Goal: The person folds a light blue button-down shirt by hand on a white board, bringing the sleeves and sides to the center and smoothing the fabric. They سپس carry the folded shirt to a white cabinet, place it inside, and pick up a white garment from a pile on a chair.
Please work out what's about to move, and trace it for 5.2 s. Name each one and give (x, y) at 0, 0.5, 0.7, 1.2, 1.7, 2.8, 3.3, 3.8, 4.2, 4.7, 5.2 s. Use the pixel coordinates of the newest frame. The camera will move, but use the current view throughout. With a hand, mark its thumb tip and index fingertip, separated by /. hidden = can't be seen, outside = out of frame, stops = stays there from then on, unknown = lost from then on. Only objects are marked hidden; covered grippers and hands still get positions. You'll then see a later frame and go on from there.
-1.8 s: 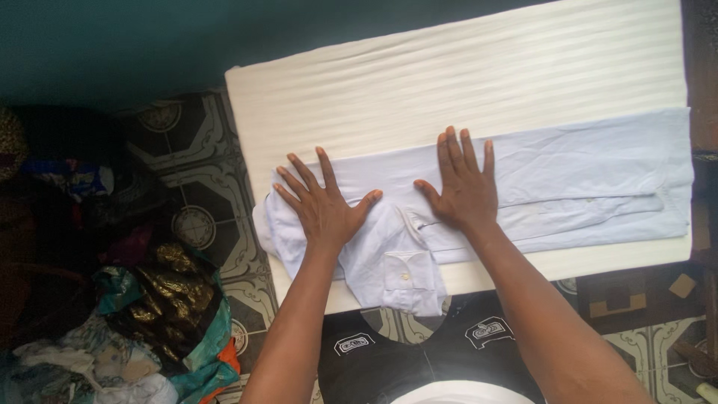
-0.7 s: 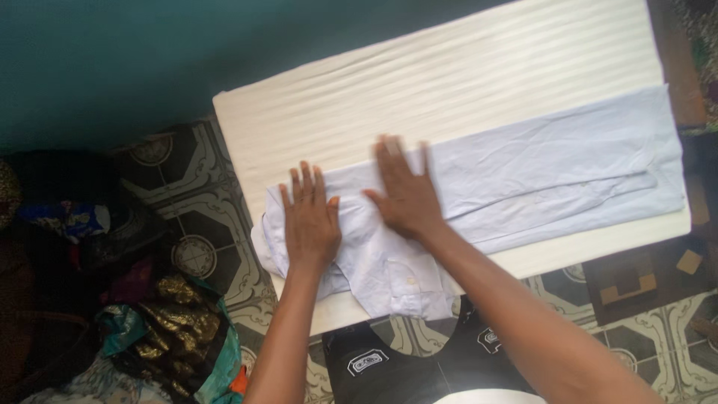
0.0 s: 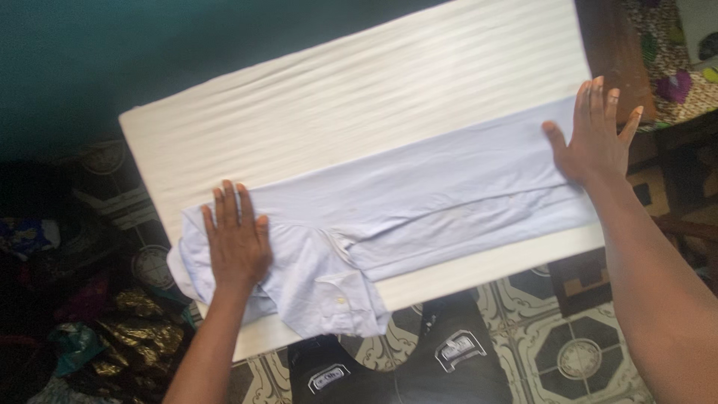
light blue button-down shirt: (398, 213) (393, 213) (392, 211) (381, 212) (383, 207) (379, 221) (378, 245) (381, 253) (381, 258) (384, 268) (384, 251)
left hand: (264, 215)/(238, 183) (298, 284)/(293, 295) (316, 323)/(310, 338) (318, 317)/(293, 328) (321, 321)/(298, 322) (345, 342)/(348, 322) (309, 352)/(333, 319) (329, 361)/(342, 336) (357, 379)/(362, 367) (313, 359)/(327, 356) (267, 257)/(276, 250)
right hand: (542, 123)/(585, 82) (362, 291)/(364, 272) (352, 310)/(349, 276) (399, 359)/(400, 345) (375, 297)/(384, 292) (392, 292)/(404, 265) (367, 350)/(368, 318) (392, 398)/(378, 342) (386, 381)/(402, 333) outside (414, 399)/(390, 375)

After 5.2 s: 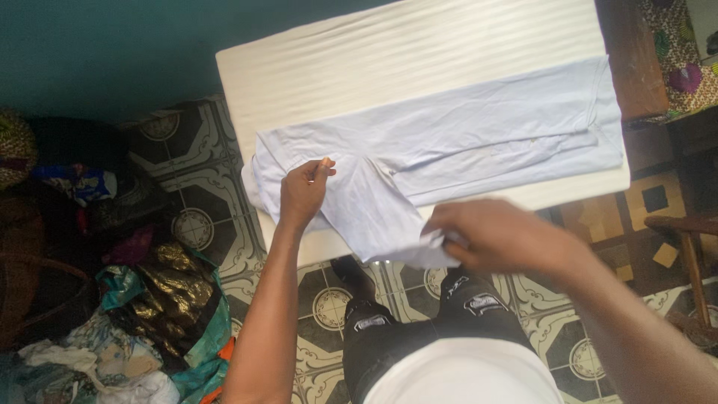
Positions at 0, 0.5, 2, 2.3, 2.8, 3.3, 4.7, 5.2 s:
left hand: (327, 161)/(331, 164) (320, 116)/(312, 139) (354, 142)/(326, 112) (322, 138)/(291, 114) (398, 145)/(368, 115) (399, 144)/(368, 114) (523, 142)/(499, 102) (357, 150)/(321, 122)
right hand: (450, 251)/(428, 242) (583, 104)/(604, 85) (420, 151)/(426, 112) (419, 148)/(425, 111) (454, 139)/(473, 97) (403, 165)/(412, 121) (511, 130)/(519, 95) (513, 129)/(522, 90)

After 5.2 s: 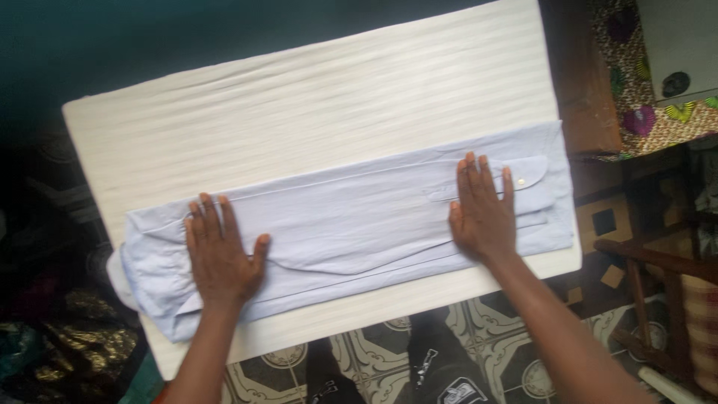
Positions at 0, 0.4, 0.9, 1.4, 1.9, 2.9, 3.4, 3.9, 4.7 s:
left hand: (267, 234)/(220, 196) (268, 233)/(221, 197) (266, 232)/(221, 195) (274, 231)/(226, 192) (223, 213)/(163, 184) (326, 208)/(277, 167) (375, 204)/(329, 161) stops
right hand: (458, 203)/(467, 159) (271, 247)/(286, 185) (360, 180)/(388, 128) (284, 230)/(297, 177) (287, 228)/(297, 176) (399, 193)/(425, 139) (487, 167)/(518, 116) (447, 186)/(471, 135) (389, 242)/(412, 183)

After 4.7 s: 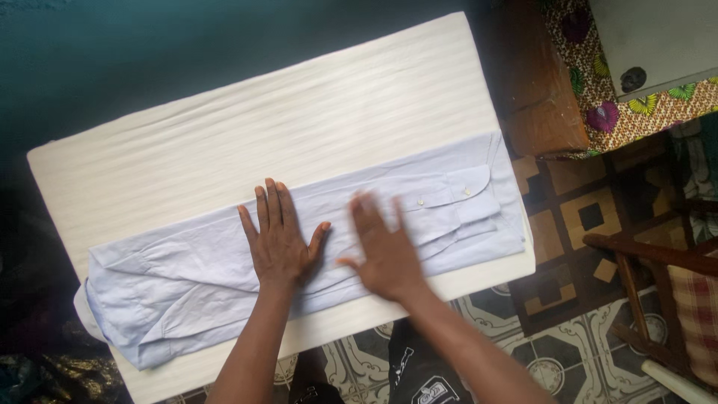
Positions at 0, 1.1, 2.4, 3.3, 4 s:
light blue button-down shirt: (309, 247) (309, 247) (309, 247) (309, 247) (292, 264)
left hand: (326, 224)/(277, 187) (343, 227)/(294, 186) (243, 261)/(196, 229) (219, 282)/(162, 241) (165, 346)/(178, 352)
right hand: (338, 261)/(356, 202) (415, 220)/(443, 170) (311, 250)/(326, 193) (316, 249)/(332, 195) (138, 263)/(126, 239)

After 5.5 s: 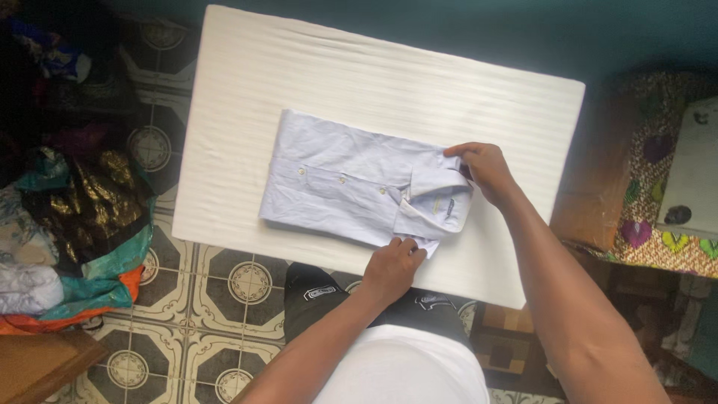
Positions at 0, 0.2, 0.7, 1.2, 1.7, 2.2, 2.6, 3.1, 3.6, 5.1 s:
left hand: (411, 261)/(418, 257) (412, 259)/(419, 255) (376, 248)/(373, 245) (269, 206)/(256, 201) (268, 204)/(261, 205) (264, 203)/(260, 208) (262, 205)/(259, 210) (265, 211)/(250, 226) (308, 187)/(301, 149) (324, 158)/(316, 119)
right hand: (461, 160)/(444, 154) (450, 158)/(450, 150) (471, 179)/(473, 175) (423, 254)/(433, 256) (428, 252)/(434, 256) (355, 220)/(360, 214) (249, 154)/(278, 125) (280, 141)/(288, 120) (321, 226)/(345, 194) (314, 164)/(348, 128)

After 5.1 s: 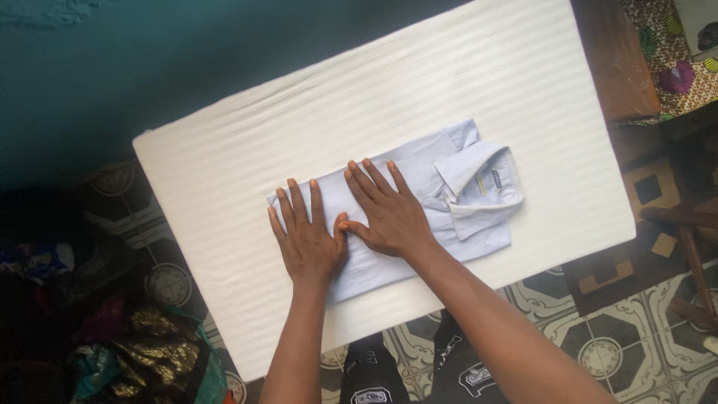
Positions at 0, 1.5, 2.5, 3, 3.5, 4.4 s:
left hand: (343, 214)/(311, 181) (340, 218)/(301, 182) (314, 217)/(283, 188) stops
right hand: (338, 227)/(348, 169) (411, 160)/(437, 109) (391, 118)/(411, 72) (474, 60)/(460, 52) (399, 136)/(416, 88) (333, 290)/(336, 238)

